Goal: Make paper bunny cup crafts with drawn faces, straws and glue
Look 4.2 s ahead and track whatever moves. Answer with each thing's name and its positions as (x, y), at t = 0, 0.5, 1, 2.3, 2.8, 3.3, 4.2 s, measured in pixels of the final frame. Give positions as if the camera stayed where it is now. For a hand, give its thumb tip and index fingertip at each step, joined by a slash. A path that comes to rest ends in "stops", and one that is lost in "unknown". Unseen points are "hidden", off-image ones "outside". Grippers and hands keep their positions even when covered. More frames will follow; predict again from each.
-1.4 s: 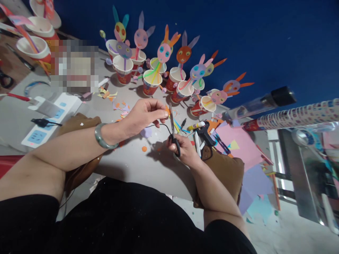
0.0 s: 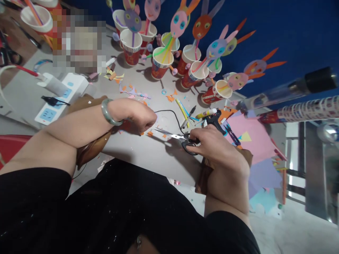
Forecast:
black-handled scissors: (179, 138) (179, 139) (181, 143) (172, 114) (162, 118) (161, 113) (176, 90)
right hand: (184, 143)/(194, 143) (186, 144)/(194, 144) (186, 148)/(194, 147) (176, 121)/(176, 115) (188, 91)/(188, 90) (187, 90)/(190, 91) (187, 92)/(188, 93)

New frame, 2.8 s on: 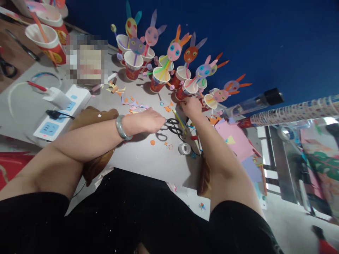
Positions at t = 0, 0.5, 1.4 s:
black-handled scissors: (163, 127) (163, 123) (176, 103)
left hand: (155, 124)/(157, 126) (156, 121)/(157, 123) (163, 105)/(162, 106)

